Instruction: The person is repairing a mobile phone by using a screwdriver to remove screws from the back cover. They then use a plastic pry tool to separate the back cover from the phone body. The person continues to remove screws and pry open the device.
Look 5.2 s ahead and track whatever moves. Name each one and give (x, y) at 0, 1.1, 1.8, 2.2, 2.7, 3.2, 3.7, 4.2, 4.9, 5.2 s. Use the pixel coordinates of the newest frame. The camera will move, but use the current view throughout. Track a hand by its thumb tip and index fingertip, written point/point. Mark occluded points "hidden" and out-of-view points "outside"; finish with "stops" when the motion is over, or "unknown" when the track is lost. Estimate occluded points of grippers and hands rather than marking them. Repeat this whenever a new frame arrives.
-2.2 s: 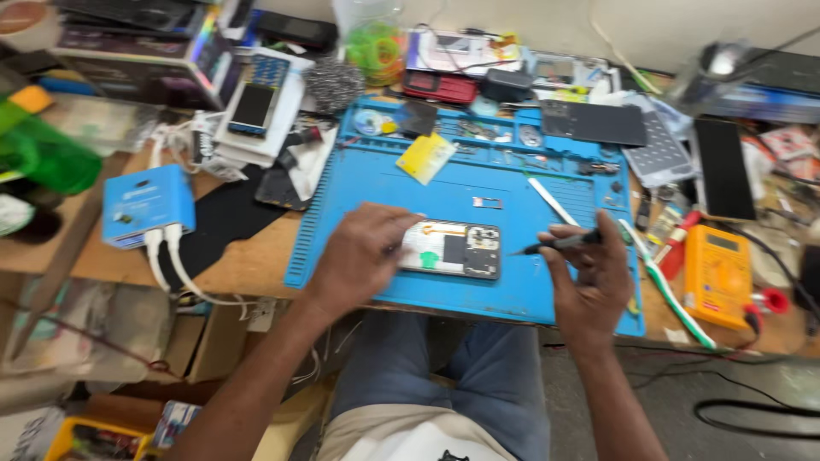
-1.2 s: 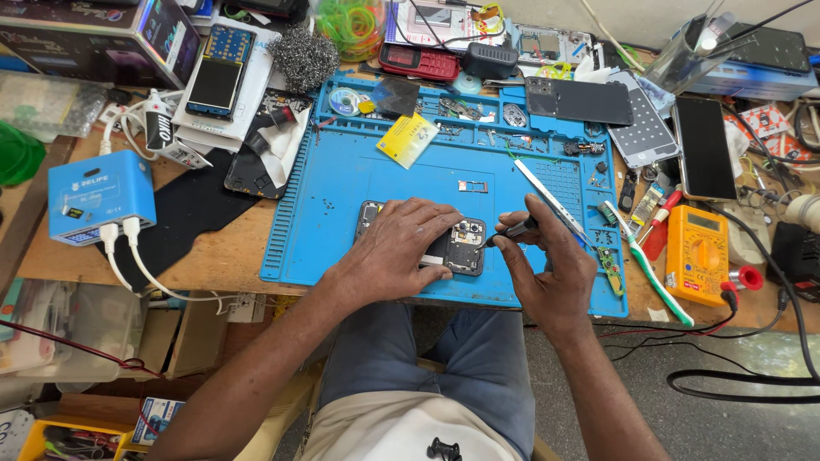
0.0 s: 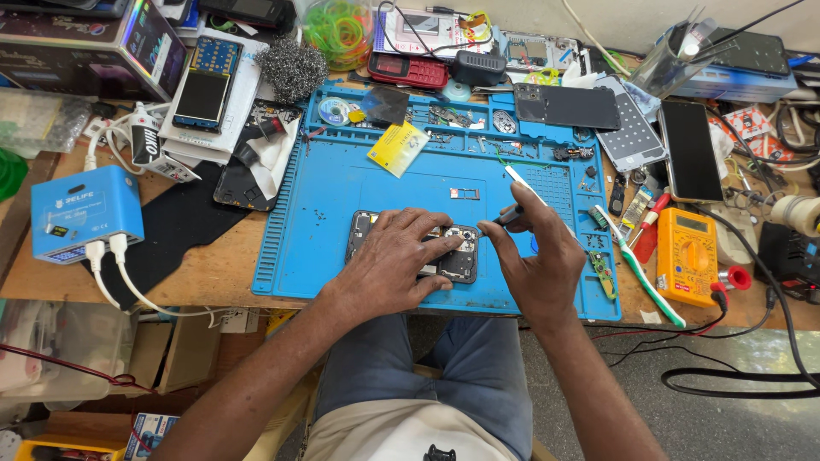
black precision screwdriver: (505, 219) (536, 242) (530, 277) (516, 293) (522, 312) (607, 327) (623, 273) (602, 296) (612, 317) (615, 329)
opened smartphone with exposed battery: (413, 248) (420, 352) stops
left hand: (446, 289)/(460, 237) (536, 277)/(565, 201) (513, 305)/(531, 238) (494, 316)/(503, 259) (465, 297)/(468, 290) (483, 330)/(482, 328) (492, 267)/(489, 257) (474, 283)/(470, 276) (473, 297)/(470, 295) (476, 311)/(475, 296)
right hand: (484, 226)/(515, 186) (517, 266)/(546, 205) (507, 301)/(532, 240) (487, 309)/(520, 257) (503, 326)/(562, 254) (576, 340)/(719, 298) (589, 284)/(705, 256) (576, 304)/(690, 277) (586, 324)/(711, 290) (589, 336)/(715, 304)

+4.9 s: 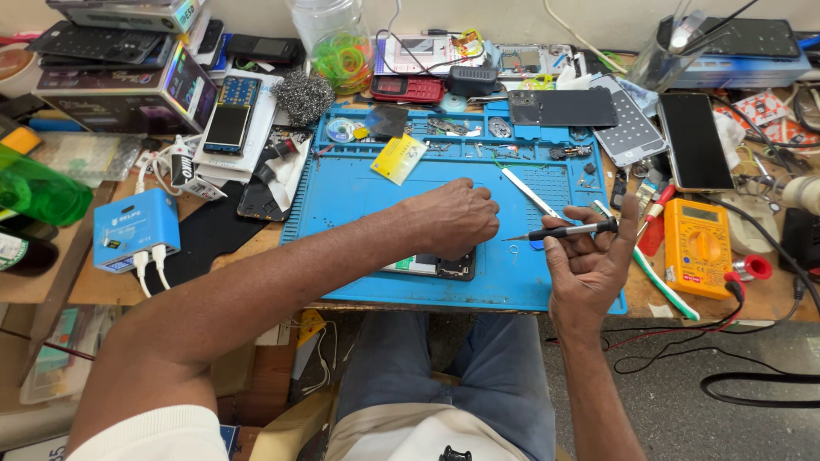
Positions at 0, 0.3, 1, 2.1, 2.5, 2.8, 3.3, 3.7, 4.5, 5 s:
black precision screwdriver: (566, 232) (568, 240) (502, 238) (370, 268) (356, 256) (359, 267) (343, 275) (340, 274) (327, 291) (324, 299)
opened smartphone with exposed battery: (415, 250) (415, 250) (415, 250) (341, 289) (344, 301) stops
left hand: (465, 235)/(463, 234) (468, 244)/(467, 234) (270, 223)/(269, 219) (323, 341)/(334, 283) (342, 306)/(353, 251) (357, 284)/(377, 223) (343, 297)/(357, 232) (341, 304)/(352, 239) (333, 322)/(348, 274) (320, 296)/(326, 287)
right hand: (550, 241)/(634, 199) (551, 250)/(635, 208) (490, 247)/(511, 234) (362, 274)/(369, 237) (358, 271)/(345, 224) (341, 285)/(322, 244) (332, 289)/(322, 251) (328, 293)/(318, 247) (321, 309)/(309, 263) (323, 311)/(318, 263)

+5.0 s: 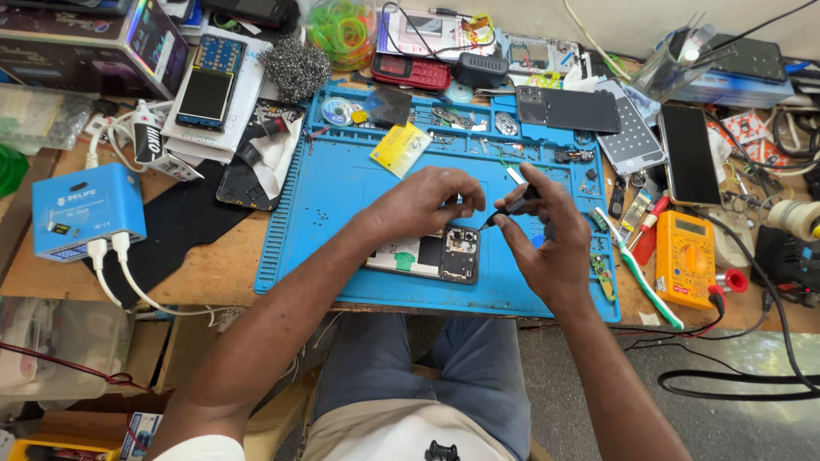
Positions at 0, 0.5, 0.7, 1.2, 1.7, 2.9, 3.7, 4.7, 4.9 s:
black precision screwdriver: (509, 207) (523, 204) (530, 208) (605, 260) (625, 262) (576, 246) (531, 242) (543, 295) (502, 283)
opened smartphone with exposed battery: (416, 250) (416, 250) (416, 250) (416, 250) (416, 250) (416, 250) (416, 250) (416, 250) (392, 288)
left hand: (472, 215)/(480, 205) (465, 235)/(472, 223) (466, 235)/(470, 228) (474, 241)/(482, 236) (505, 249)/(505, 249) (311, 204)/(309, 206) (328, 242)/(329, 231) (298, 270)/(280, 270) (388, 371)/(396, 301)
right hand: (493, 223)/(519, 165) (505, 221)/(563, 156) (511, 224)/(577, 164) (581, 269)/(673, 242) (597, 269)/(692, 244) (553, 255)/(622, 225) (516, 249)/(583, 213) (517, 298)/(596, 260) (486, 290)/(544, 250)

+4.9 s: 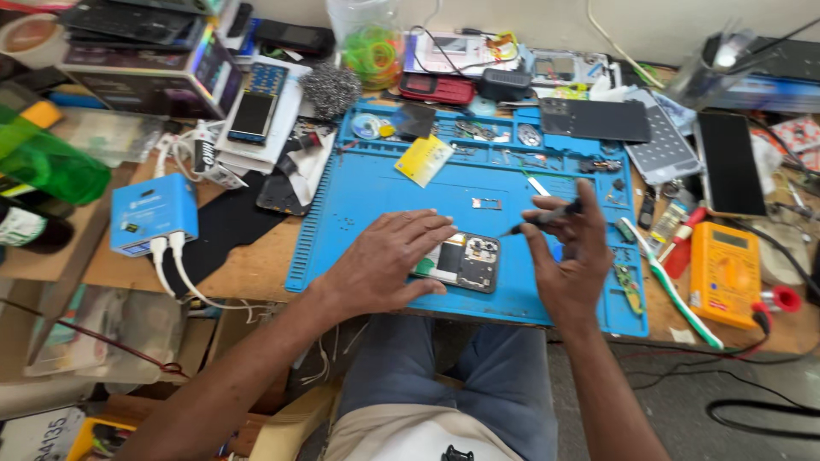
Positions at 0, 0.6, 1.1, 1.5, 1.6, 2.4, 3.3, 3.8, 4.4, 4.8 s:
black precision screwdriver: (543, 218) (504, 219) (491, 210) (469, 216) (468, 211) (470, 190) (479, 200) (513, 204) (541, 223) (462, 222)
opened smartphone with exposed battery: (438, 257) (431, 255) (422, 256) (422, 256) (422, 256) (422, 256) (422, 256) (422, 256) (422, 256) (406, 261)
left hand: (441, 291)/(449, 229) (439, 293)/(452, 228) (479, 224)/(505, 190) (462, 234)/(493, 178) (464, 231)/(479, 178) (469, 212)/(495, 174) (446, 221)/(451, 219) (456, 225)/(457, 219) (323, 216)/(336, 208) (383, 294)/(387, 226)
right hand: (528, 228)/(582, 182) (485, 227)/(514, 183) (480, 219)/(486, 173) (459, 229)/(460, 180) (456, 221)/(458, 177) (460, 207)/(467, 157) (466, 221)/(495, 156) (503, 219)/(550, 175) (518, 238)/(579, 207) (450, 234)/(484, 187)

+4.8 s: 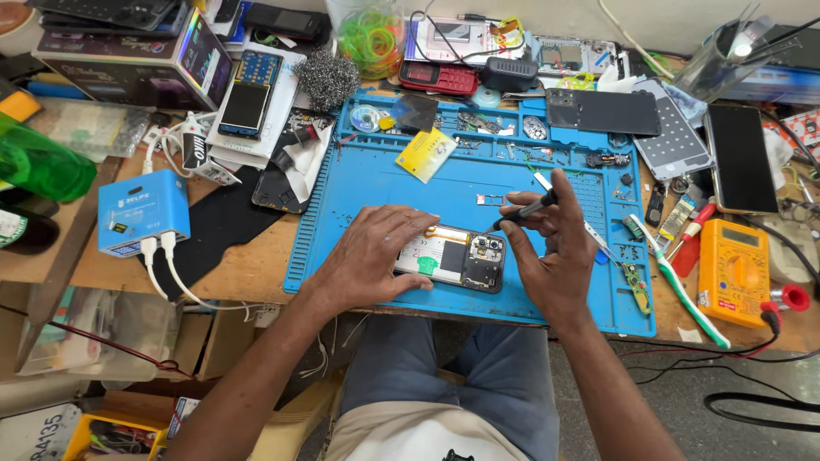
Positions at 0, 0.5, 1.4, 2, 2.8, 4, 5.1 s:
black precision screwdriver: (525, 211) (487, 209) (466, 218) (459, 209) (455, 217) (585, 246) (458, 293)
opened smartphone with exposed battery: (442, 254) (431, 247) (412, 263) (412, 263) (412, 263) (412, 263) (411, 273)
left hand: (431, 291)/(436, 216) (419, 280)/(421, 207) (462, 246)/(481, 194) (458, 242)/(471, 188) (460, 248)/(463, 203) (347, 233)/(344, 226) (414, 310)/(416, 241)
right hand: (506, 225)/(557, 171) (470, 220)/(497, 172) (453, 232)/(453, 182) (455, 230)/(455, 179) (452, 234)/(460, 183) (561, 260)/(658, 221) (449, 302)/(457, 265)

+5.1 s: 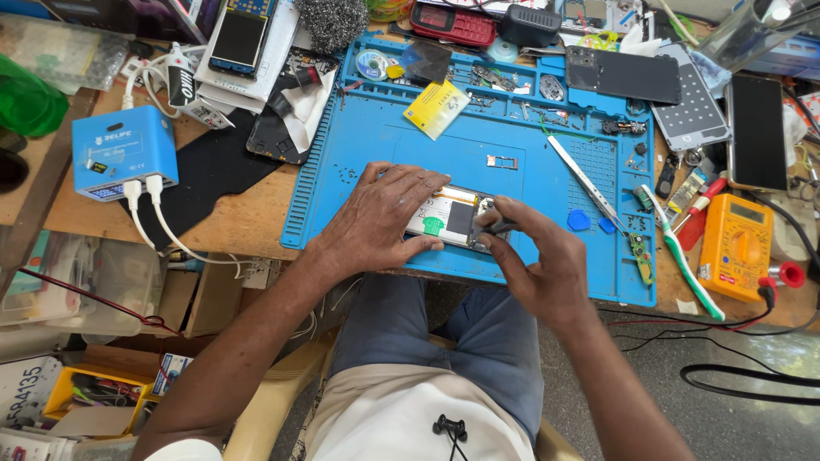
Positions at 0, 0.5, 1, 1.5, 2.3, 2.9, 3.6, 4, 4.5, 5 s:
black precision screwdriver: (495, 228) (492, 239) (495, 240) (509, 235) (507, 236) (506, 233) (617, 226) (569, 242) (542, 241) (517, 239)
opened smartphone with exposed battery: (437, 213) (443, 221) (443, 221) (443, 221) (443, 221) (445, 214) (468, 221) (468, 221) (459, 220) (448, 219)
left hand: (440, 250)/(447, 176) (496, 257)/(496, 202) (509, 264)/(503, 198) (498, 258)/(519, 193) (507, 260)/(504, 202) (462, 244)/(473, 234) (397, 194)/(413, 187) (389, 199)/(397, 171) (439, 255)/(444, 175) (499, 254)/(521, 194)
right hand: (481, 239)/(500, 196) (483, 254)/(490, 214) (487, 253)/(487, 209) (505, 246)/(510, 200) (505, 249)/(516, 195) (500, 250)/(530, 187) (589, 240)/(693, 199) (552, 249)/(613, 215) (515, 252)/(559, 215) (506, 248)/(517, 211)

